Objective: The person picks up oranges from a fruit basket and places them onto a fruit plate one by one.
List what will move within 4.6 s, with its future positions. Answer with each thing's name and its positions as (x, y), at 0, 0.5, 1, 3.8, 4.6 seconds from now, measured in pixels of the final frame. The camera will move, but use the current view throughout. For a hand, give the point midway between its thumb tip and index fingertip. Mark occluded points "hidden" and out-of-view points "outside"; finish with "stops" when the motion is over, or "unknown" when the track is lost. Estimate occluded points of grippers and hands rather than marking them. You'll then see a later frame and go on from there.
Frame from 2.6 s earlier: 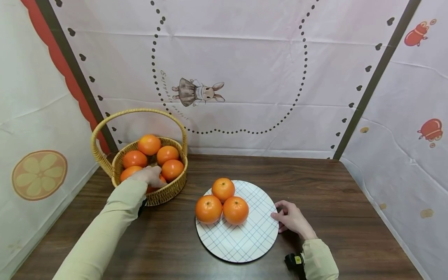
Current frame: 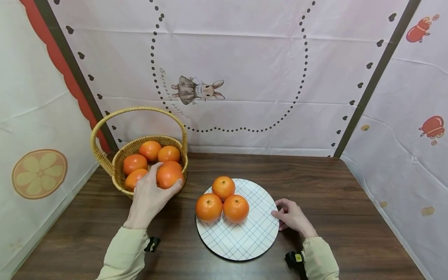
large orange: (169, 175) (174, 183) (189, 193) (223, 233) (223, 233)
left hand: (165, 171) (170, 175) (186, 188) (220, 231) (219, 232)

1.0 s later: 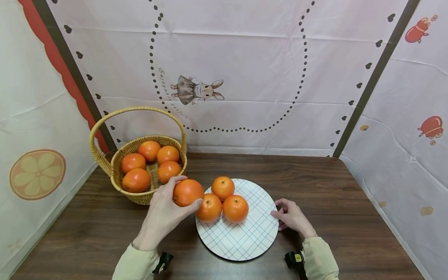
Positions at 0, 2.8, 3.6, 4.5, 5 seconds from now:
large orange: (188, 194) (222, 233) stops
left hand: (185, 188) (219, 231) (219, 232) (218, 233) (218, 223)

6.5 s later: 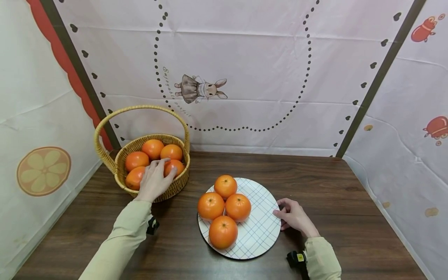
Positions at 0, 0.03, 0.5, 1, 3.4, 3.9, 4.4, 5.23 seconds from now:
orange: (174, 170) (174, 170) (174, 170) (174, 170) hidden hidden (168, 166) (167, 161)

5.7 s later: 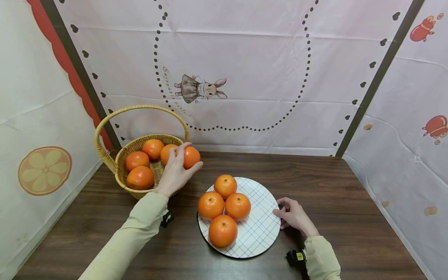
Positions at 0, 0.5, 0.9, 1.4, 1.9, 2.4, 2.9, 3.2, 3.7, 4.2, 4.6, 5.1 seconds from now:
orange: (189, 157) (215, 158) (231, 161) (242, 167) (248, 174) (250, 178) (251, 182) (251, 184) stops
left hand: (188, 153) (213, 155) (229, 160) (239, 168) (245, 174) (245, 176) (247, 180) (247, 183) (246, 184) (245, 183) (245, 180) (240, 169)

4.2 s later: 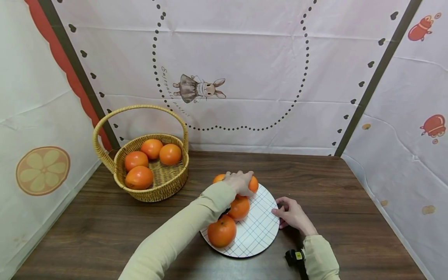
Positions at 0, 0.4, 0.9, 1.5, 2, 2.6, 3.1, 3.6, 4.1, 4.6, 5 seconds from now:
left hand: (244, 182) (243, 180) (239, 168) (217, 161) (190, 157) (165, 156) (159, 158) (154, 159) (147, 162) (145, 168) (145, 175)

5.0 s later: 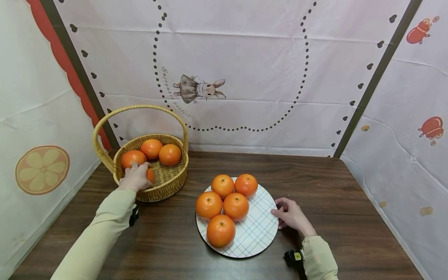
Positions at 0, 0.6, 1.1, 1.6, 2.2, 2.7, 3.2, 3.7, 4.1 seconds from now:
large orange: (141, 177) (143, 177) (145, 174) (148, 170) (153, 167) (161, 168) (176, 175) (190, 183) (201, 187)
left hand: (145, 175) (146, 175) (147, 172) (148, 168) (151, 164) (162, 166) (172, 170) (190, 179) (197, 184)

